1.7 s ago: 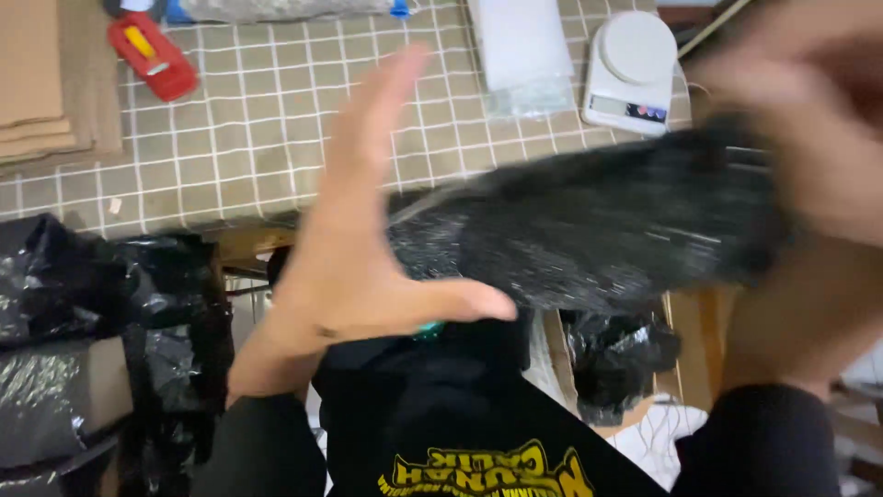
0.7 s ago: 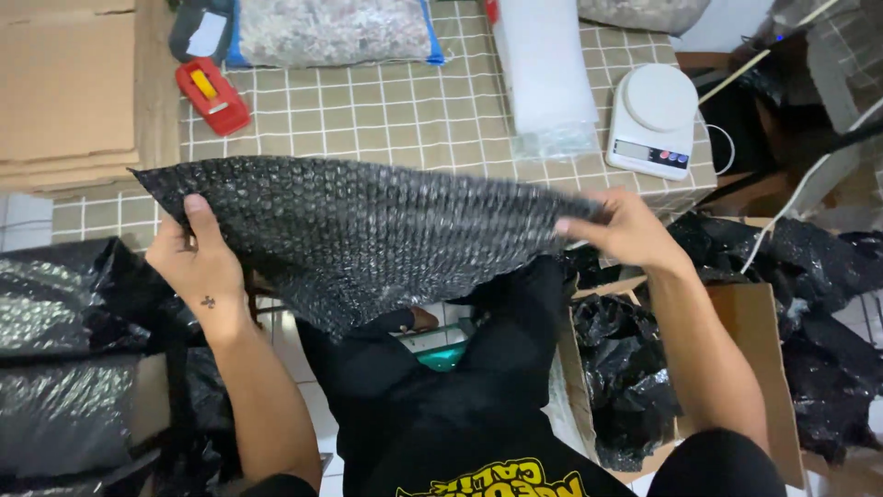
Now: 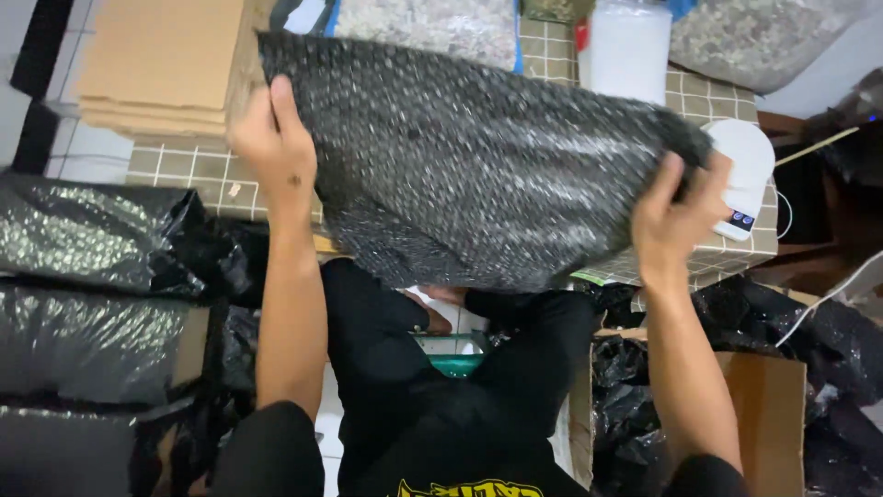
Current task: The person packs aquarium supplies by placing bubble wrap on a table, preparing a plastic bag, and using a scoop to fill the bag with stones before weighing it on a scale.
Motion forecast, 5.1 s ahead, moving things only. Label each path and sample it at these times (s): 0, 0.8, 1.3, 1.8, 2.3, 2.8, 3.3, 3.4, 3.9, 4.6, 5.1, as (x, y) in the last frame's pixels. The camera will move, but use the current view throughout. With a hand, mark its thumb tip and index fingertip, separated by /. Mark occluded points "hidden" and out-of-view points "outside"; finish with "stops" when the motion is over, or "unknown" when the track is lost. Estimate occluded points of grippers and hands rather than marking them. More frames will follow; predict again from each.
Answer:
black bubble wrap sheet: (469, 166) (436, 193) (435, 191) (435, 191) (437, 198) (425, 194) (435, 180) (439, 178) (444, 179) stops
red tape dispenser: (300, 71) (300, 71) (300, 45) (291, 65) (281, 85) stops
stack of clear plastic bags: (625, 52) (625, 52) (625, 52) (625, 52) (625, 52) (639, 92) (639, 99) stops
left hand: (272, 80)/(285, 131) (300, 92)/(294, 106) (311, 68)/(297, 59) (278, 55)/(287, 61) (427, 103)/(400, 66) (486, 128)/(479, 119) (479, 82)/(471, 92) (481, 72)/(473, 77) (501, 76)/(500, 69) (410, 135)/(374, 105) (400, 129)/(364, 99)
right hand: (676, 149)/(686, 142) (467, 191)/(484, 154) (463, 199)/(477, 157) (464, 199)/(478, 157) (502, 175)/(501, 148) (570, 119)/(585, 68) (593, 136)/(592, 82) (595, 122)/(593, 77) (506, 134)/(508, 115) (492, 154)/(508, 122) (497, 156)/(518, 124)

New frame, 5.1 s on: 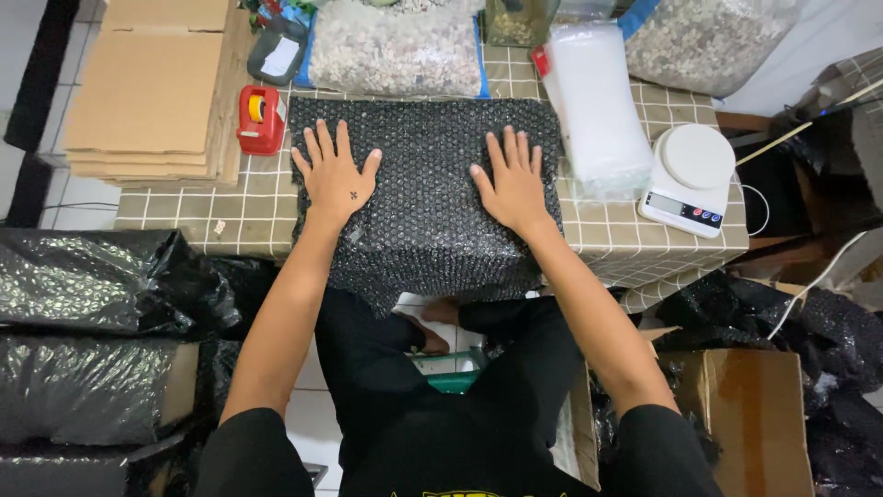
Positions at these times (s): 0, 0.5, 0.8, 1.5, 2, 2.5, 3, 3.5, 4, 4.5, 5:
left hand: (377, 151)/(341, 125) (390, 159)/(355, 127) (395, 164)/(362, 134) (331, 151)/(293, 124) (305, 147)/(285, 122) (306, 145)/(284, 123) (430, 164)/(400, 131) (431, 166)/(400, 135) (425, 170)/(391, 137) (421, 169)/(390, 138) (434, 158)/(401, 128)
right hand: (471, 169)/(489, 138) (469, 171)/(498, 138) (459, 169)/(487, 135) (489, 142)/(502, 108) (514, 113)/(512, 106) (510, 118)/(511, 87) (460, 157)/(482, 127) (452, 189)/(479, 155) (451, 188)/(479, 154) (447, 179)/(477, 143) (443, 175)/(471, 136)

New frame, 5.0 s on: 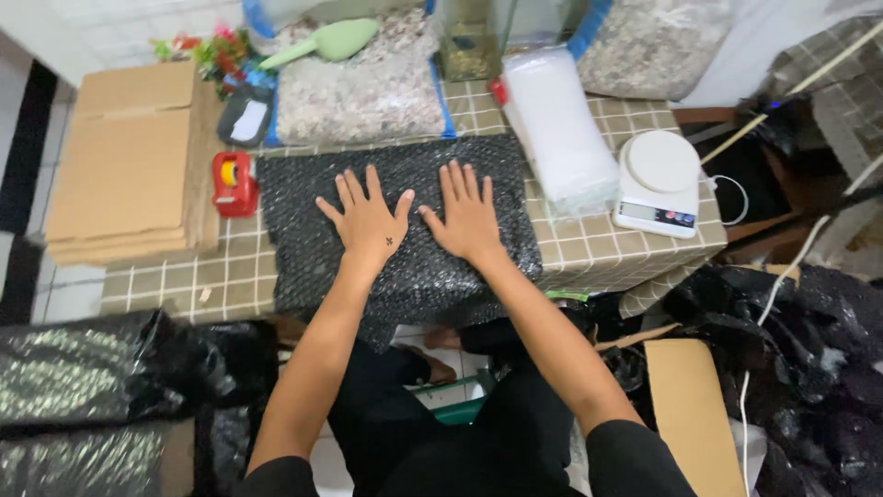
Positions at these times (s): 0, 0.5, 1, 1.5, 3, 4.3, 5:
black bubble wrap sheet: (400, 232) (389, 223) (382, 223) (383, 219) (383, 221) (383, 225) (387, 219)
left hand: (410, 195)/(374, 171) (434, 189)/(413, 165) (425, 189)/(410, 162) (398, 177)/(368, 155) (414, 211)/(403, 179) (413, 201)/(400, 171) (378, 180)/(349, 152)
right hand: (420, 210)/(443, 168) (436, 208)/(440, 174) (422, 215)/(430, 177) (427, 217)/(436, 178) (425, 217)/(434, 179) (402, 247)/(411, 204) (425, 253)/(437, 207)

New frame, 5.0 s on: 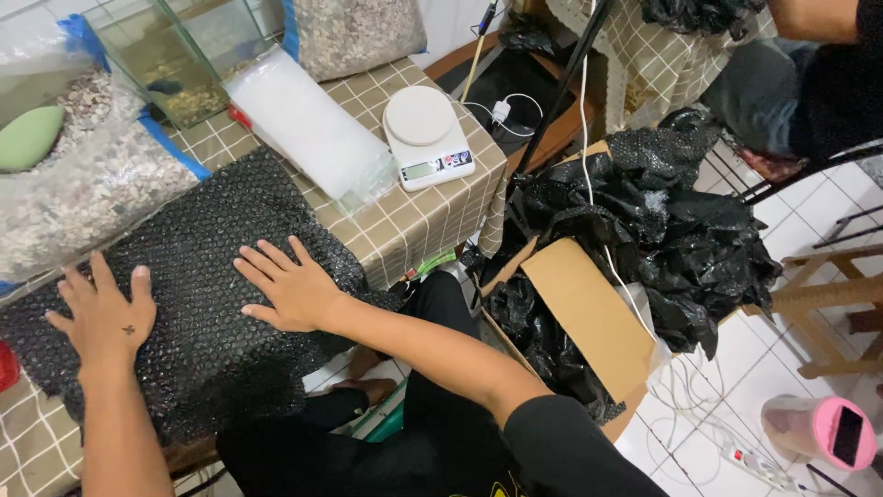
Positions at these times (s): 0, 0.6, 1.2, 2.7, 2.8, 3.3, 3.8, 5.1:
black bubble wrap sheet: (190, 297) (189, 302) (190, 301) (176, 311) stops
single clear plastic bag: hidden hidden hidden hidden hidden hidden (276, 95) (309, 125)
left hand: (146, 268)/(102, 253) (171, 270)/(143, 246) (204, 303)/(153, 279) (356, 170)/(315, 167) (352, 170)/(310, 166) (356, 182)/(310, 171) (333, 193)/(290, 174) (316, 213)/(289, 195)
right hand: (245, 310)/(234, 260) (246, 308)/(236, 258) (251, 309)/(241, 261) (332, 111)/(344, 106) (335, 118)/(346, 102) (328, 172)/(323, 155) (306, 107)/(302, 100) (315, 172)/(320, 171)

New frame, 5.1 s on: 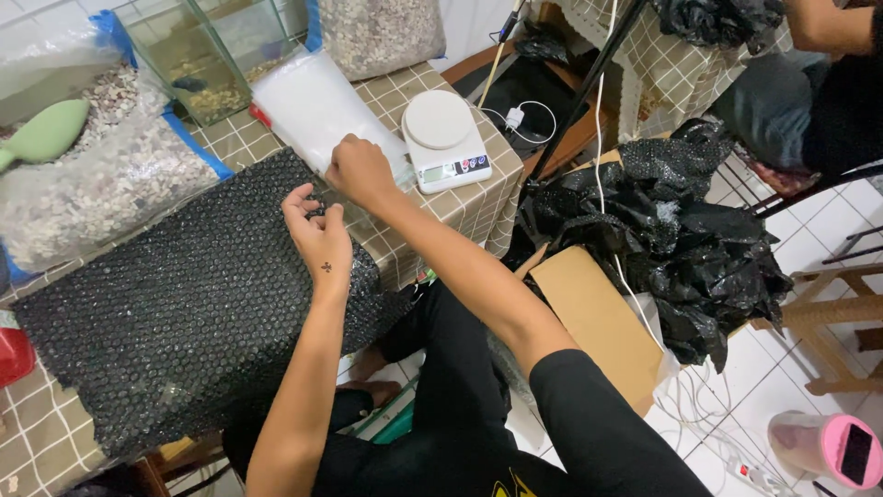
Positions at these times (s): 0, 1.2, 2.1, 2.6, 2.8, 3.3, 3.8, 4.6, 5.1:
single clear plastic bag: (328, 121) (340, 122) (395, 300) (290, 285) (270, 303) (249, 334) (283, 329) (272, 327) (248, 307)
left hand: (334, 208)/(308, 189) (286, 201)/(232, 172) (340, 272)/(352, 260) (178, 316)/(195, 313) (162, 332)/(173, 327) (196, 349)/(143, 312) (228, 306)/(252, 306) (204, 307)/(210, 279) (216, 295)/(163, 259)
right hand: (332, 168)/(337, 167) (306, 20)/(263, 30) (373, 202)/(373, 225) (349, 196)/(342, 153) (356, 261)/(355, 294) (284, 341)/(295, 340) (320, 319)/(346, 335) (330, 304)/(329, 312) (224, 324)/(220, 324)

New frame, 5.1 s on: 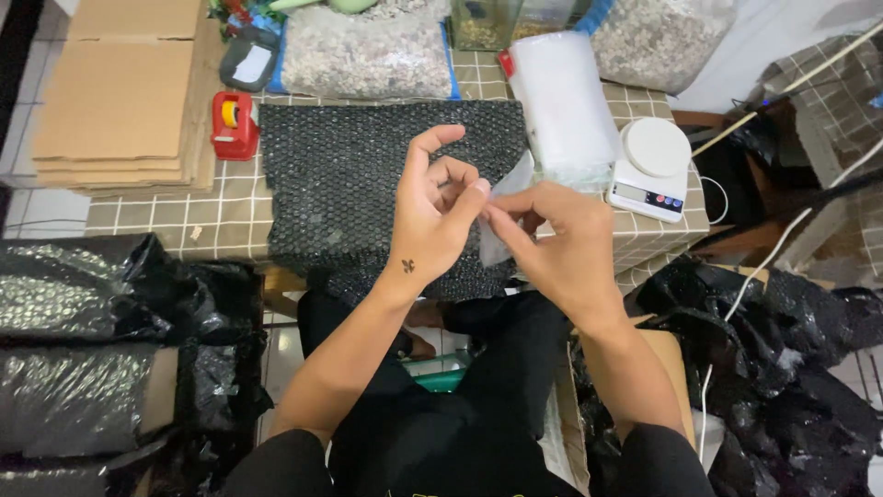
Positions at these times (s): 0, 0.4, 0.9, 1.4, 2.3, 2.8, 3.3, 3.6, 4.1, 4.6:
single clear plastic bag: (502, 207) (452, 164) (430, 141) (420, 189) (455, 145) (468, 131) (466, 153) (465, 149) (458, 150) (457, 150)
light green plastic scoop: (338, 4) (338, 4) (338, 4) (338, 4) (338, 4) (338, 4) (338, 4) (338, 4) outside outside
left hand: (481, 183)/(459, 133) (443, 180)/(429, 144) (432, 198)/(403, 173) (382, 104)/(347, 71) (440, 151)/(428, 104) (429, 188)/(433, 160) (374, 56)/(349, 23) (334, 7)/outside (322, 2)/outside outside
right hand: (481, 209)/(484, 207) (449, 186)/(449, 190) (425, 174)/(426, 177) (423, 227)/(423, 228) (491, 127)/(480, 128) (462, 177)/(462, 169) (458, 210)/(459, 209) (457, 206)/(453, 190) (471, 183)/(462, 180) (470, 182)/(462, 179)

